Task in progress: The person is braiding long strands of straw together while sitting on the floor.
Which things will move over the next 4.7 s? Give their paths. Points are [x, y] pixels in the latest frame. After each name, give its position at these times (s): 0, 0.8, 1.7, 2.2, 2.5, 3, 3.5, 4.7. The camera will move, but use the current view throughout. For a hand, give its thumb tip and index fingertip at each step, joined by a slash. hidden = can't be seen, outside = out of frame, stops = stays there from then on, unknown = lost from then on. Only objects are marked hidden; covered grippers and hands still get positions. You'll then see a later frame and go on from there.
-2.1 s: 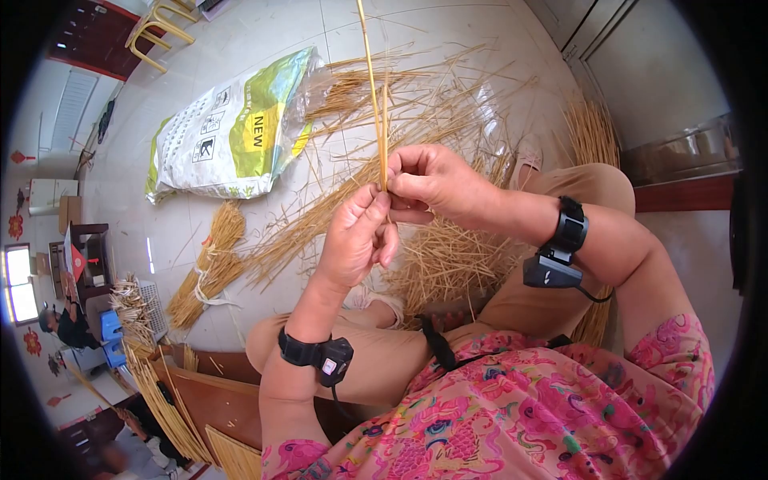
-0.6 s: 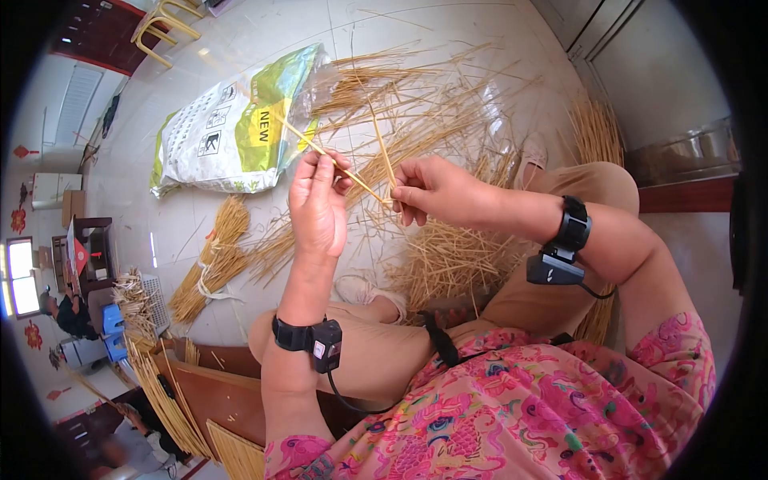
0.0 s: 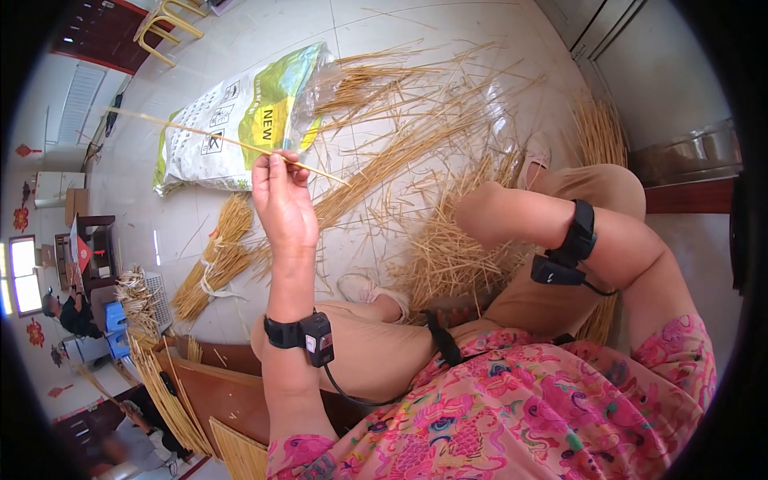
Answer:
long straw stalk: [228, 140] [392, 118] [392, 118] [396, 120] [402, 122] [401, 122] [408, 121] [359, 119]
left hand: [276, 158]/[278, 151] [395, 173]/[406, 177] [388, 170]/[405, 180] [388, 168]/[405, 185] [389, 176]/[403, 195] [385, 173]/[399, 192] [388, 180]/[398, 202] [357, 166]/[365, 189]
right hand: [487, 240]/[486, 232] [399, 156]/[399, 165] [398, 160]/[398, 165] [403, 160]/[401, 164] [405, 165]/[405, 166] [403, 164]/[404, 167] [405, 168]/[406, 172] [479, 49]/[479, 56]

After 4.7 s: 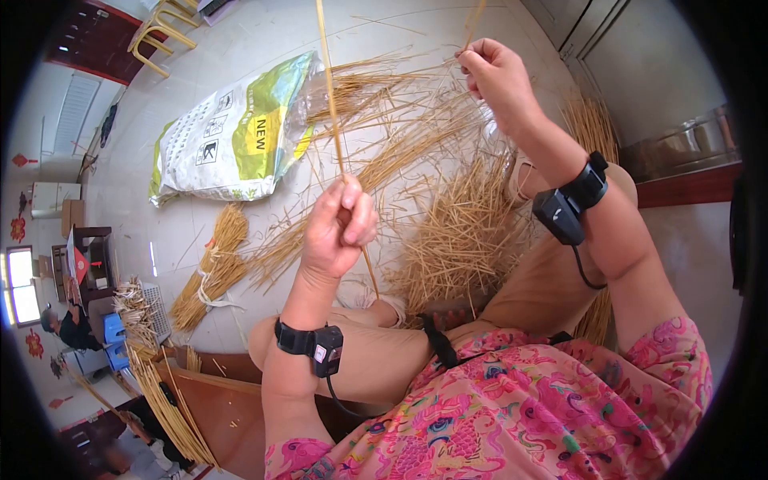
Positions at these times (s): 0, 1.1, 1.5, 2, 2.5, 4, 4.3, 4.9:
long straw stalk: [336, 134] [387, 126] [361, 132] [381, 126] [340, 122] [429, 65] [428, 80] [430, 87]
left hand: [335, 181]/[344, 203] [381, 182]/[388, 189] [365, 179]/[376, 184] [379, 180]/[389, 187] [351, 174]/[364, 180] [365, 174]/[361, 165] [372, 173]/[368, 169] [368, 177]/[362, 174]
right hand: [457, 57]/[458, 64] [387, 170]/[388, 171] [405, 191]/[407, 187] [386, 168]/[389, 169] [464, 210]/[455, 204] [398, 126]/[385, 129] [384, 158]/[379, 163] [390, 145]/[392, 148]

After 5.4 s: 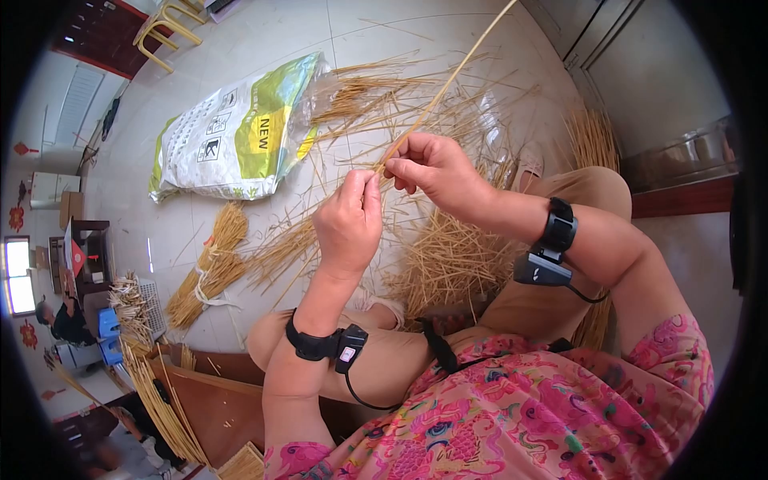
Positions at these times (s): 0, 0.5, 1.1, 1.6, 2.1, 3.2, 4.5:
left hand: [375, 180]/[371, 182] [377, 180]/[372, 181] [376, 181]/[373, 182] [379, 181]/[375, 180] [379, 180]/[375, 180] [382, 183]/[379, 181] [388, 181]/[387, 183]
right hand: [390, 164]/[392, 167] [392, 162]/[393, 169] [395, 164]/[393, 168] [397, 163]/[393, 167] [396, 161]/[393, 167] [404, 158]/[400, 161] [401, 167]/[398, 168]

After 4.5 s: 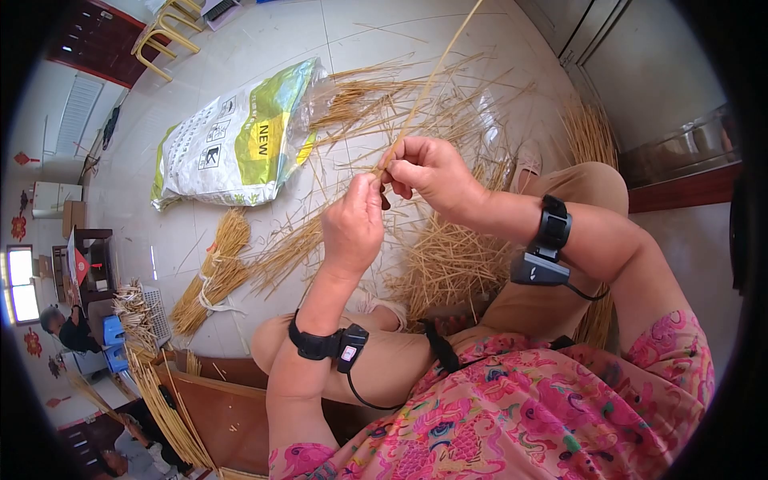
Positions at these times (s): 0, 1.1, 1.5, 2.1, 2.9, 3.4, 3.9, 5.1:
long straw stalk: [424, 91] [419, 91] [422, 91] [427, 89] [444, 85] stops
right hand: [389, 169]/[387, 170] [387, 169]/[390, 173] [388, 170]/[389, 174] [399, 148]/[404, 154] [385, 164]/[386, 170] [385, 165]/[385, 171] [386, 164]/[385, 168] [391, 168]/[386, 166]

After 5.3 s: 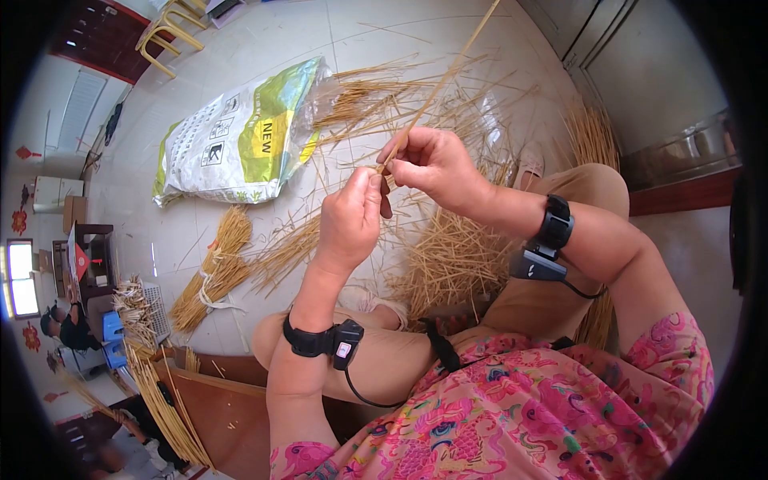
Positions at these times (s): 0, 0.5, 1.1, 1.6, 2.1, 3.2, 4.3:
long straw stalk: [440, 84] [432, 85] [440, 87] [440, 86] [444, 84] [457, 73] [457, 84]
left hand: [378, 176]/[382, 190] [378, 174]/[383, 193] [378, 177]/[383, 196] [382, 178]/[385, 198] [361, 179]/[362, 193] [360, 176]/[359, 169] [373, 179]/[371, 172]
right hand: [391, 166]/[387, 162] [393, 168]/[390, 170] [393, 169]/[389, 170] [393, 167]/[391, 169] [459, 62]/[456, 64] [391, 143]/[389, 147] [389, 164]/[387, 168]

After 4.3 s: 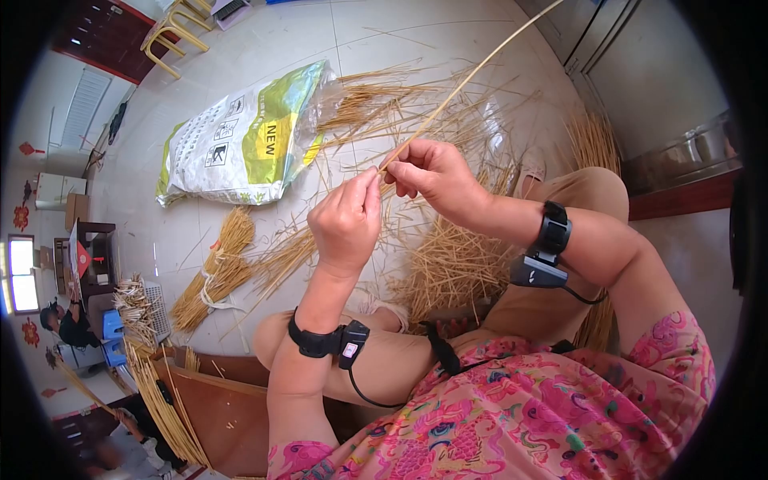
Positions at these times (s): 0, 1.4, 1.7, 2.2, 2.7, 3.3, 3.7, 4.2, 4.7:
long straw stalk: [458, 89] [477, 82] [474, 66] [361, 64] [460, 55] [486, 67] [449, 56] hidden [632, 196]
left hand: [376, 181]/[374, 175] [379, 180]/[376, 174] [367, 174]/[367, 172] [316, 166]/[316, 167] [345, 176]/[345, 177] [308, 191]/[306, 183] [373, 183]/[372, 181] [340, 162]/[316, 135] [338, 173]/[317, 148]
right hand: [391, 167]/[390, 170] [405, 154]/[403, 155] [411, 155]/[414, 161] [447, 183]/[447, 185] [480, 35]/[463, 42] [594, 15]/[582, 12] [388, 160]/[386, 159] [685, 75]/[683, 77] [614, 333]/[618, 325]

